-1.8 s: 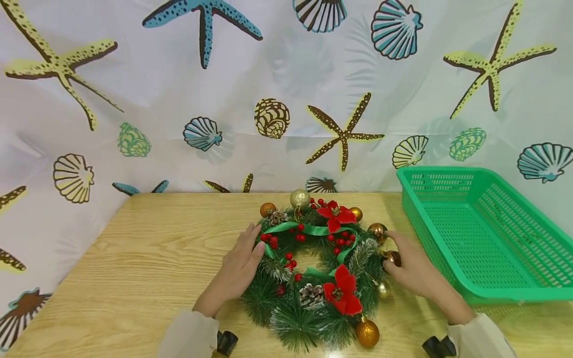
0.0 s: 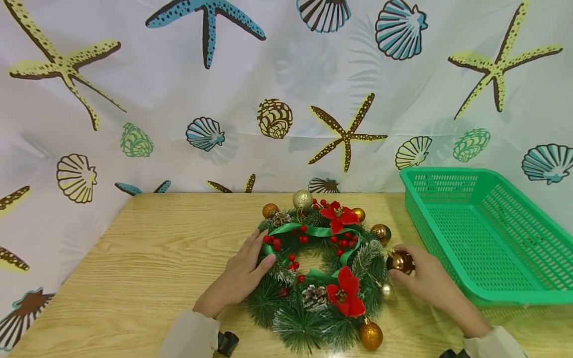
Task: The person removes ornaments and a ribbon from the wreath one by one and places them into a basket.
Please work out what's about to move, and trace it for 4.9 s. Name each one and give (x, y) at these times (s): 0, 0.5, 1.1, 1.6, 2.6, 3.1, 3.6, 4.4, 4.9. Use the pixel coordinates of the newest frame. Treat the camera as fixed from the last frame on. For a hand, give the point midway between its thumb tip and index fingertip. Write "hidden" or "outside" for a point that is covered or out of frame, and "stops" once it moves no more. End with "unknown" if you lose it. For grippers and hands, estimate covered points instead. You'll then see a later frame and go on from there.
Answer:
shiny bronze ball ornament: (401, 263) (400, 256) (400, 242) (404, 233) (455, 198) (459, 194) (455, 213) (451, 226) (448, 234)
right hand: (366, 251) (365, 244) (365, 232) (369, 225) (411, 196) (421, 196) (419, 214) unknown

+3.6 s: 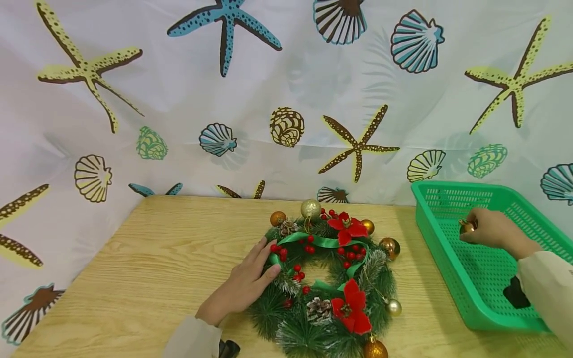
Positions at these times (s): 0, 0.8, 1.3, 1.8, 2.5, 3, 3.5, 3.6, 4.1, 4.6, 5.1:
shiny bronze ball ornament: (469, 229) (464, 242) (462, 250) stops
small pale gold ball ornament: (394, 307) (394, 307) (394, 307) (394, 307) (394, 307) (394, 307) (394, 307) (394, 307) (394, 307) (394, 307) (395, 291)

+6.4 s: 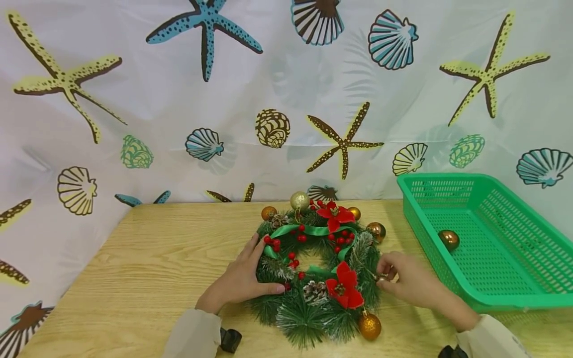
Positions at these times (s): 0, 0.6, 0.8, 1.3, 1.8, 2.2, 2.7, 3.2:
small pale gold ball ornament: (383, 279) (385, 276) (386, 264) (392, 244) (415, 229) (432, 218) (453, 209) (468, 210)
right hand: (354, 271) (354, 266) (355, 254) (360, 237) (379, 224) (394, 215) (412, 204) (426, 205)

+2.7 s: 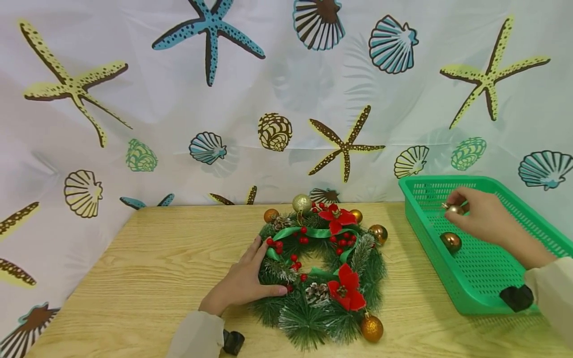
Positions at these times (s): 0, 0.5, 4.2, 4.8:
small pale gold ball ornament: (455, 211) (470, 212) (470, 263) (470, 263)
right hand: (413, 207) (428, 207) (425, 236) (418, 226)

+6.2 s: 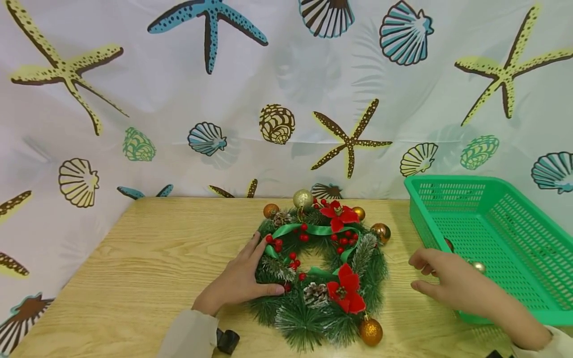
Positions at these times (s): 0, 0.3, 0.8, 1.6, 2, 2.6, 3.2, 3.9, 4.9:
orange glitter ball ornament: (371, 332) (371, 332) (371, 332) (371, 332) (370, 332) (372, 330) (378, 321) (387, 302) (398, 289)
right hand: (381, 267) (372, 276) (360, 289) (349, 305) (343, 313) (338, 314) (344, 307) (352, 289) (363, 278)

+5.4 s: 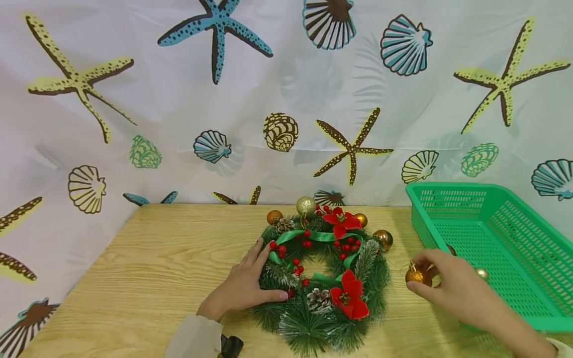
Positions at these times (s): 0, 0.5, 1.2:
orange glitter ball ornament: (417, 278) (437, 265) (467, 241)
right hand: (380, 267) (397, 257) (424, 235)

